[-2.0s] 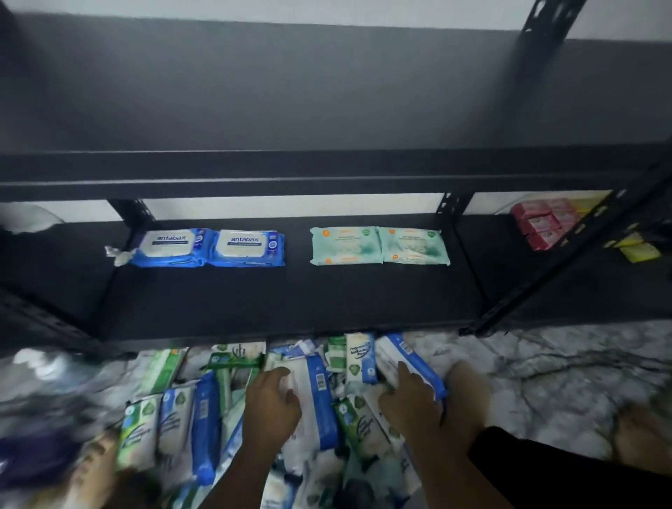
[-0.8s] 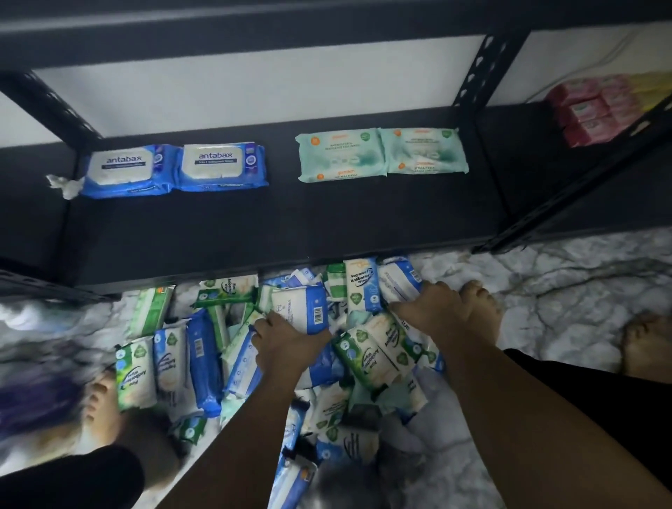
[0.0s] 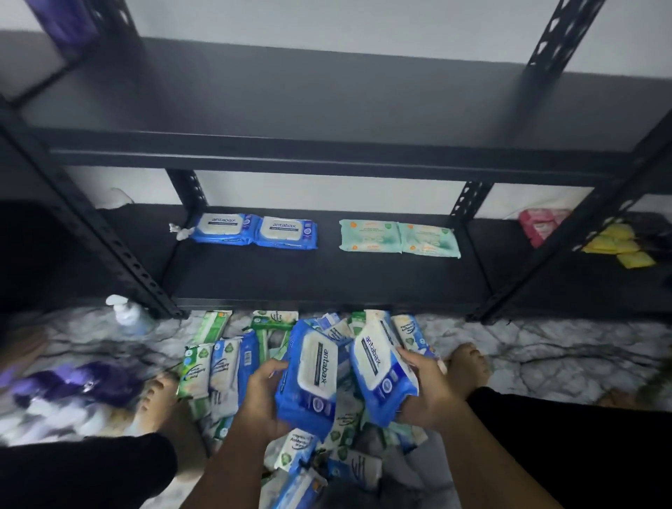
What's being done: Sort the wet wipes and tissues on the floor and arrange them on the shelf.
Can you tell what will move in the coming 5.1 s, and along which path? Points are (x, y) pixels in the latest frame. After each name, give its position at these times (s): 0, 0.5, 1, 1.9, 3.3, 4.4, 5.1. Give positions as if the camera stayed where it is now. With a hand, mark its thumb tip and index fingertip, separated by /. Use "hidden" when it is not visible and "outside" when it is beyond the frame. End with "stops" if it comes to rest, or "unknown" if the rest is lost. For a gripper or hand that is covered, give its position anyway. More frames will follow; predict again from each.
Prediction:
blue Antabax wipes pack: (310, 379) (304, 358) (314, 369) (295, 350) (227, 225) (221, 221) (221, 221)
blue Antabax wipes pack: (381, 369) (371, 367) (367, 362) (351, 325) (280, 227) (287, 226) (287, 226)
left hand: (296, 363)/(321, 366) (301, 358)/(303, 350) (302, 399)/(311, 349) (272, 361)/(286, 322) (215, 232)/(216, 215) (235, 270)/(235, 238) (250, 403)/(224, 401)
right hand: (390, 357)/(370, 371) (371, 371)/(376, 353) (363, 361)/(387, 341) (348, 351)/(364, 319) (286, 241)/(278, 220) (302, 300)/(298, 246) (355, 412)/(350, 384)

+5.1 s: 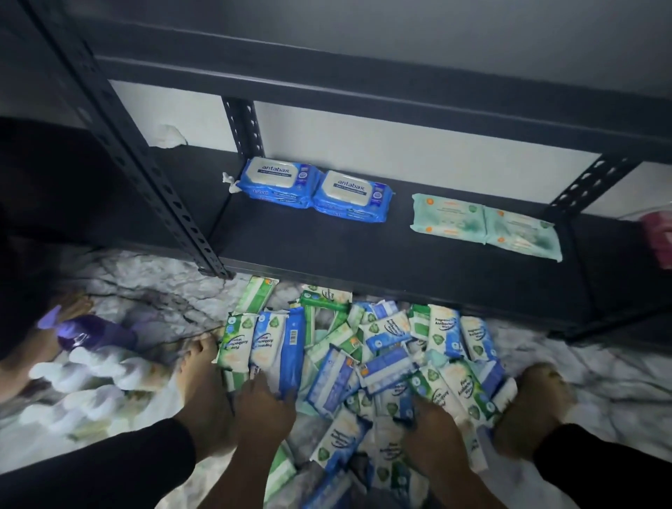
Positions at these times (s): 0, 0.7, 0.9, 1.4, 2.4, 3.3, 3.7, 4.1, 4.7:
blue Antabax wipes pack: (290, 354) (287, 351) (287, 352) (288, 357) (324, 373) (310, 351) (309, 355) (310, 359) (318, 363)
mint green wipes pack: hidden hidden hidden hidden (384, 355) (383, 365) (382, 360) (365, 345) (379, 347)
left hand: (293, 390)/(264, 381) (301, 372)/(257, 373) (299, 375)/(256, 375) (298, 376)/(265, 383) (304, 404)/(317, 387) (299, 359)/(292, 383) (299, 376)/(307, 326) (292, 383)/(315, 323) (302, 385)/(313, 334)
right hand: (413, 428)/(408, 391) (348, 411)/(346, 413) (342, 403)/(347, 411) (338, 401)/(342, 411) (378, 393)/(375, 357) (395, 364)/(430, 355) (370, 365)/(411, 342) (349, 364)/(396, 323) (373, 375)/(404, 326)

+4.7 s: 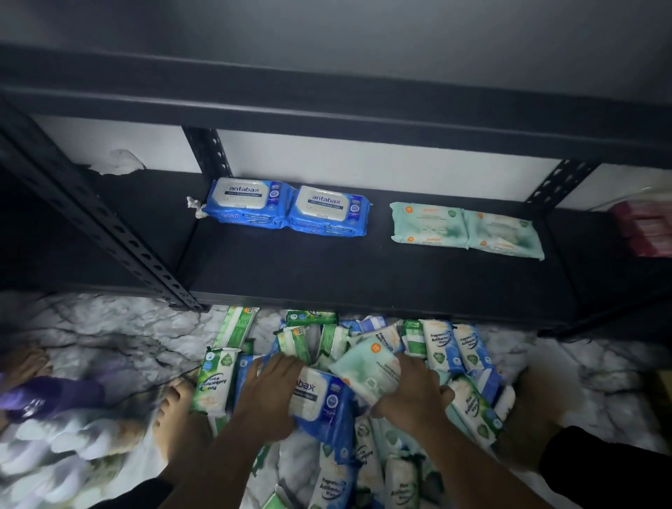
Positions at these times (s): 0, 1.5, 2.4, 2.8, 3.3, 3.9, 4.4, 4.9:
blue Antabax wipes pack: (309, 399) (329, 204) stops
mint green wipes pack: (373, 375) (429, 213) (434, 218) stops
mint green wipes pack: hidden hidden hidden hidden hidden hidden (388, 420) (360, 377)
mint green wipes pack: hidden hidden (463, 424) (463, 424) (463, 424) (458, 406) (467, 428) (467, 423)
left hand: (294, 427)/(301, 367) (335, 222)/(336, 198) (343, 399)/(333, 373) (361, 460)/(351, 440) (376, 399)/(375, 419) (391, 394)/(385, 400) (399, 398)/(385, 416) (360, 421)/(365, 387)
right hand: (369, 407)/(397, 348) (430, 235)/(431, 193) (463, 352)/(466, 338) (461, 448)/(469, 455) (441, 425)/(491, 423) (428, 426)/(479, 418) (437, 431)/(470, 423) (472, 409)/(441, 416)

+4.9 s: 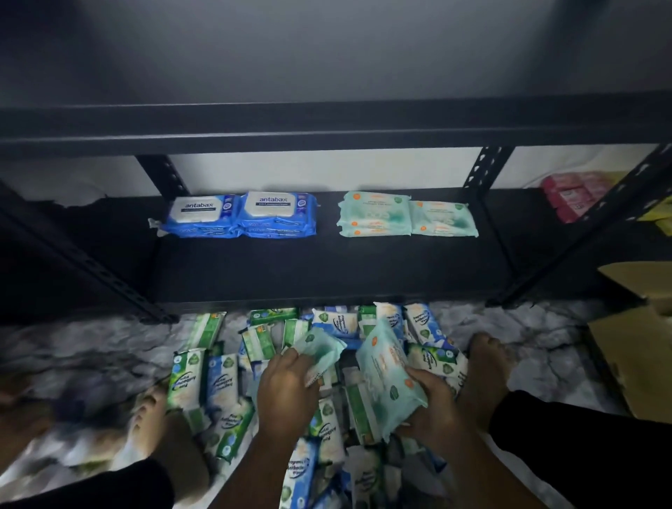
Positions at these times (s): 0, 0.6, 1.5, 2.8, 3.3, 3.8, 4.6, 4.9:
mint green wipes pack: (310, 357) (312, 386) (311, 387) (375, 217) (382, 205) (378, 205) stops
mint green wipes pack: (388, 378) (386, 394) (386, 385) (475, 229) (444, 215) (449, 216) stops
left hand: (312, 395)/(314, 366) (312, 434)/(306, 366) (310, 411)/(296, 356) (372, 240)/(371, 198) (388, 218)/(398, 183) (388, 225)/(401, 198) (386, 225)/(398, 189) (327, 279)/(332, 284)
right hand: (404, 370)/(383, 381) (418, 392)/(416, 396) (361, 405)/(415, 371) (467, 244)/(471, 211) (447, 218)/(436, 196) (442, 235)/(430, 195) (445, 240)/(440, 192) (414, 273)/(432, 223)

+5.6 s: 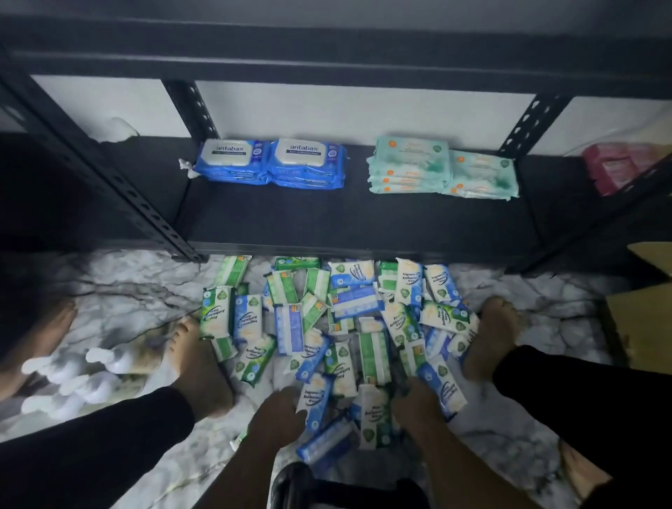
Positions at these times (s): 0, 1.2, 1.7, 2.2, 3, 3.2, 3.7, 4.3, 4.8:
small blue and white wipes pack: (313, 402) (334, 381) (291, 313) (256, 253) (237, 224) (234, 220) (225, 193) stops
small blue and white wipes pack: (443, 386) (422, 365) (365, 298) (321, 255) (286, 225) (285, 223) (266, 197) stops
left hand: (303, 411)/(300, 395) (335, 378)/(330, 366) (280, 318)/(274, 296) (244, 252)/(230, 234) (231, 228)/(218, 215) (233, 227)/(223, 219) (223, 198)/(215, 189) (260, 270)/(259, 261) (289, 365)/(282, 354)
right hand: (401, 401)/(403, 399) (410, 363)/(425, 360) (375, 301)/(388, 286) (329, 263)/(341, 245) (280, 229)/(297, 212) (279, 234)/(290, 216) (265, 203)/(275, 187) (361, 295)/(362, 282) (378, 371)/(386, 357)

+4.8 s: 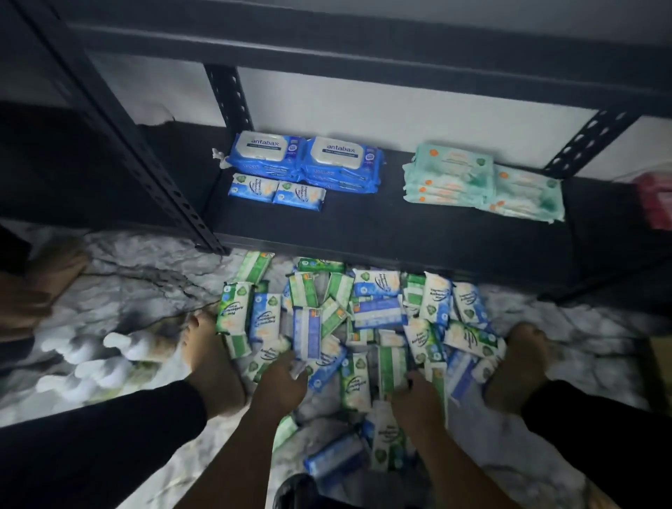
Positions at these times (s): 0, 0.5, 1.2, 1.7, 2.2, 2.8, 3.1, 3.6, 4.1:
small blue and white wipes pack: (307, 333) (307, 333) (302, 339) (300, 338) (311, 331) (308, 261) (293, 207) (298, 196) (300, 194)
small blue and white wipes pack: (336, 457) (336, 457) (332, 449) (355, 369) (374, 341) (373, 268) (363, 217) (349, 202) (349, 201)
left hand: (305, 372)/(299, 359) (319, 332)/(294, 339) (310, 351)/(290, 342) (298, 351)/(306, 341) (309, 361)/(315, 328) (305, 250)/(280, 238) (290, 197)/(257, 178) (294, 180)/(271, 169) (289, 183)/(267, 177)
right hand: (397, 390)/(405, 375) (349, 460)/(346, 430) (354, 458)/(347, 425) (355, 387)/(350, 387) (379, 370)/(375, 343) (392, 264)/(409, 253) (377, 215)/(388, 211) (348, 205)/(368, 192) (348, 206)/(378, 192)

